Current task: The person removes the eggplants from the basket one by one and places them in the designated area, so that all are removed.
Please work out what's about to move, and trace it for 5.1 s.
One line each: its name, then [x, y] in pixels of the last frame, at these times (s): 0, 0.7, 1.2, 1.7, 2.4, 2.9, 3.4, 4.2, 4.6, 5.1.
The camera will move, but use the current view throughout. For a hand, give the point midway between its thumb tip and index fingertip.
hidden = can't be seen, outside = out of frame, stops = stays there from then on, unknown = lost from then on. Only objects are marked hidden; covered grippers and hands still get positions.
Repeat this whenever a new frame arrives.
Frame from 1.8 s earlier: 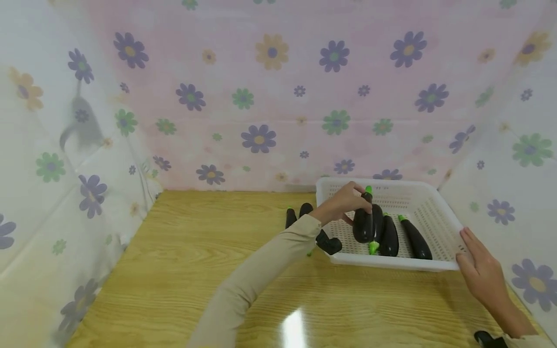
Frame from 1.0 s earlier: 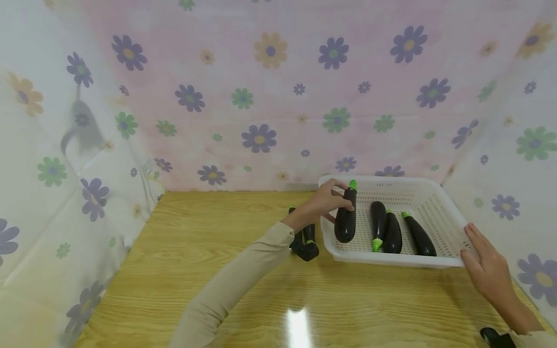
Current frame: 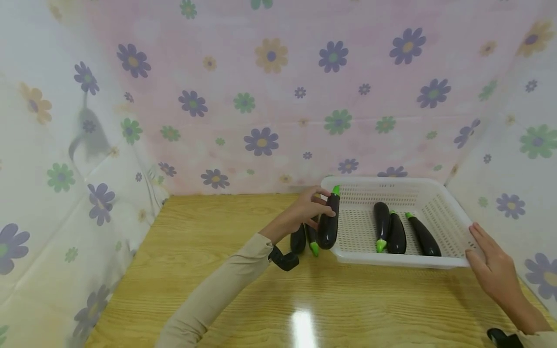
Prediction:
dark purple eggplant with green stem: [329, 221] [313, 224] [302, 225] [298, 226] [292, 225] [287, 226] [284, 226] [281, 229] stops
left hand: [339, 204] [321, 207] [310, 207] [306, 209] [299, 209] [294, 211] [291, 213] [287, 216] stops

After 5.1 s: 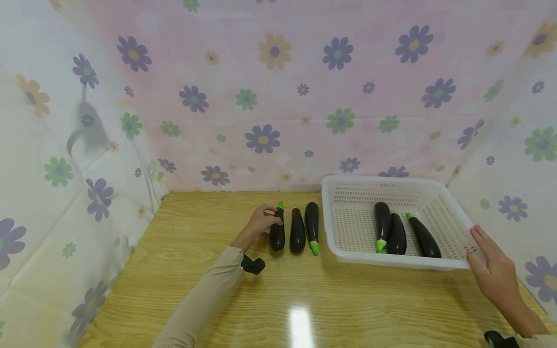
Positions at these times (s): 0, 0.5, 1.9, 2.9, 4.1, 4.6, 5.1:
left hand: [285, 217] [286, 218] [288, 218] [287, 218] [293, 209] [314, 202] [339, 195]

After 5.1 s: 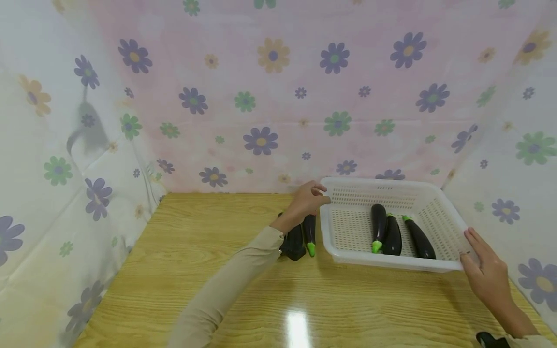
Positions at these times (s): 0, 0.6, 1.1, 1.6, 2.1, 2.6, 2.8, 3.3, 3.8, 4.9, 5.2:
dark purple eggplant with green stem: [379, 225] [379, 225] [379, 225] [379, 225] [379, 225] [379, 227] [381, 228] [382, 228] [381, 222] [376, 207] [370, 206]
left hand: [335, 196] [358, 192] [370, 193] [380, 200] [387, 209] [380, 209] [383, 212] [384, 213] [385, 208] [383, 194] [377, 194]

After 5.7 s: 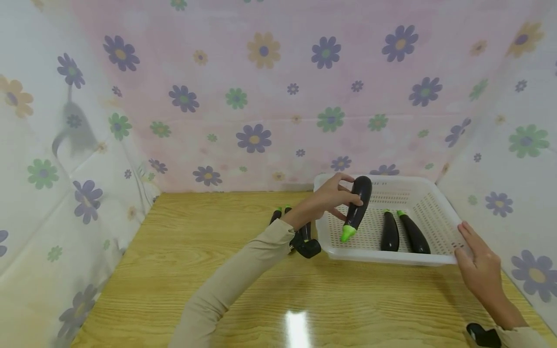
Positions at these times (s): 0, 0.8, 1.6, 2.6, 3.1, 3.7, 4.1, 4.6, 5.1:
dark purple eggplant with green stem: [358, 205] [337, 216] [315, 216] [283, 214] [270, 214] [260, 218] [254, 222] [253, 225] [255, 228]
left hand: [365, 190] [345, 201] [323, 203] [289, 203] [275, 203] [266, 207] [261, 210] [260, 214] [262, 218]

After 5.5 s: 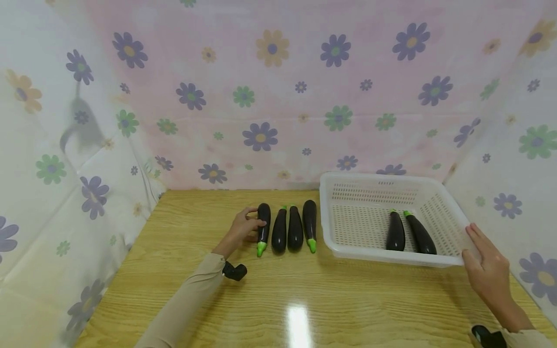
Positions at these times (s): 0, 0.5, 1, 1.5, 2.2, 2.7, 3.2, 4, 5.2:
left hand: [267, 216] [266, 215] [263, 214] [274, 203] [297, 195] [313, 191] [331, 189] [359, 188] [389, 195]

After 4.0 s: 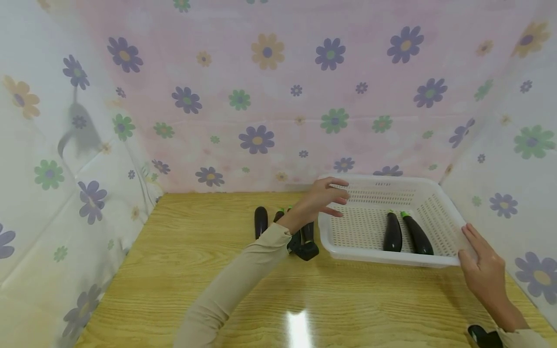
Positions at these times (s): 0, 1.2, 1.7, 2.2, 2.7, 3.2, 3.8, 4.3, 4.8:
dark purple eggplant with green stem: [393, 233] [393, 233] [393, 233] [393, 233] [393, 236] [390, 238] [386, 233] [379, 224] [370, 218]
left hand: [356, 190] [385, 197] [393, 206] [399, 213] [405, 223] [402, 222] [399, 222] [394, 218] [384, 211]

